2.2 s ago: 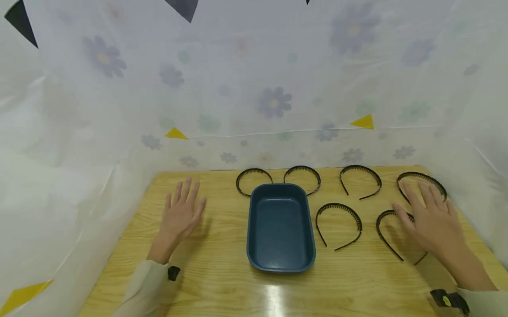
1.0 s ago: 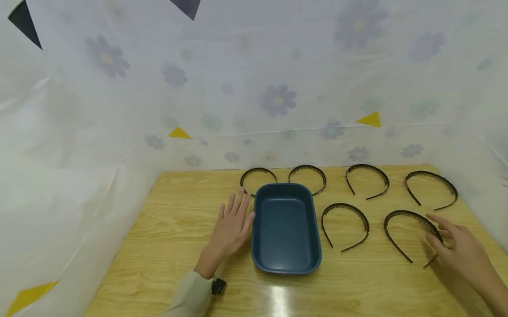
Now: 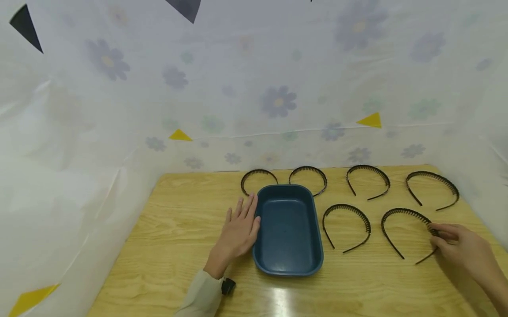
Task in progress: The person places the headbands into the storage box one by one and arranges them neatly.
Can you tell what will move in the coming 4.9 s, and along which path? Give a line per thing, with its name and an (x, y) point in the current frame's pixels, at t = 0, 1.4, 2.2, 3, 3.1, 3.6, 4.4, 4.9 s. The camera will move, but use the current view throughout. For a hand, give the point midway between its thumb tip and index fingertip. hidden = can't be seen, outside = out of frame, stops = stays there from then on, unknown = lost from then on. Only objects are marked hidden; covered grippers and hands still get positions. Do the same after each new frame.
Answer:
black toothed headband: (409, 233) (401, 226) (392, 219) (376, 209) (374, 208) (363, 204) (338, 197) (318, 195)
right hand: (435, 232) (428, 224) (415, 219) (399, 208) (398, 207) (387, 202) (361, 192) (340, 189)

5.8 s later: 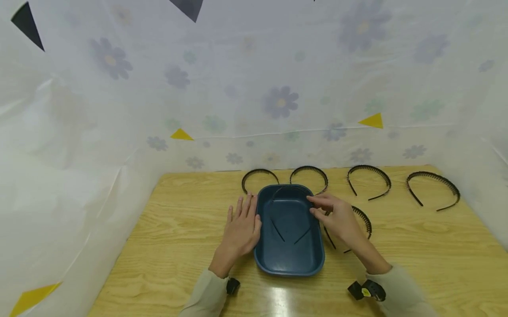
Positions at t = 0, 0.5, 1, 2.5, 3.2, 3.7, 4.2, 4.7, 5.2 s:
black toothed headband: (291, 211) (285, 219) (283, 221) stops
right hand: (312, 205) (303, 210) (298, 210) (298, 214) (300, 215) (321, 206) (338, 203) (350, 203) (354, 205)

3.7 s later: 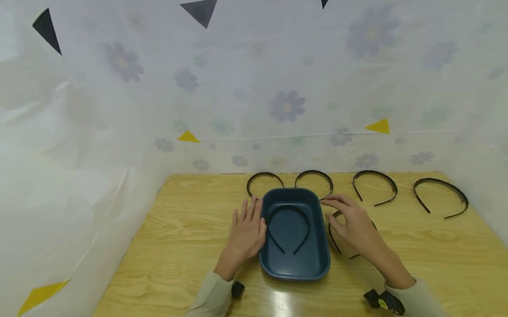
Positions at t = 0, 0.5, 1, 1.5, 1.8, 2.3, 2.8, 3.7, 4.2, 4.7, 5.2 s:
black toothed headband: (350, 233) (350, 233) (350, 233) (350, 233) (350, 233) (354, 232) (354, 232) (352, 225) (353, 215) (353, 208) (356, 204)
right hand: (326, 209) (343, 207) (355, 207) (360, 210) (362, 214) (364, 218) (364, 218) (367, 211) (371, 204) (373, 200) (376, 199)

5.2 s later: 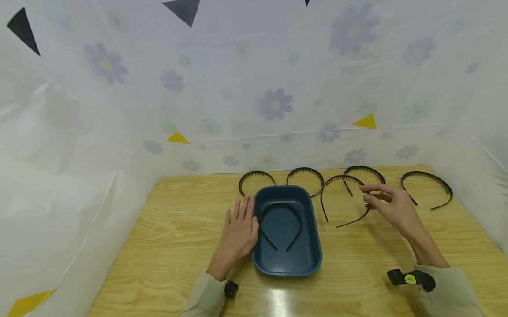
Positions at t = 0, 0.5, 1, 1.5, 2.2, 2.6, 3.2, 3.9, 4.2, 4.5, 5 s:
black toothed headband: (345, 199) (346, 202) (338, 203) (331, 204) (314, 202) (311, 202) (308, 195) (288, 211) (283, 214) (282, 215) (281, 218)
right hand: (365, 194) (362, 193) (356, 195) (348, 193) (332, 192) (327, 191) (326, 187) (307, 201) (302, 203) (300, 204) (296, 207)

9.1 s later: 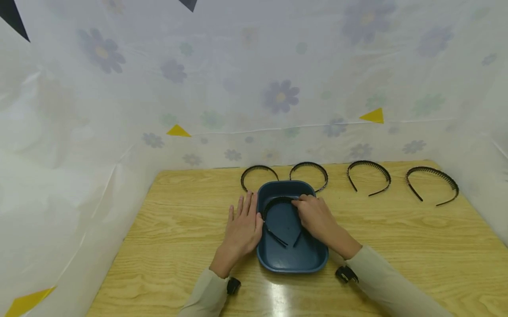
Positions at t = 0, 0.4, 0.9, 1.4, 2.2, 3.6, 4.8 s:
right hand: (297, 204) (297, 204) (295, 204) (303, 196) (357, 180) (452, 178) (453, 196)

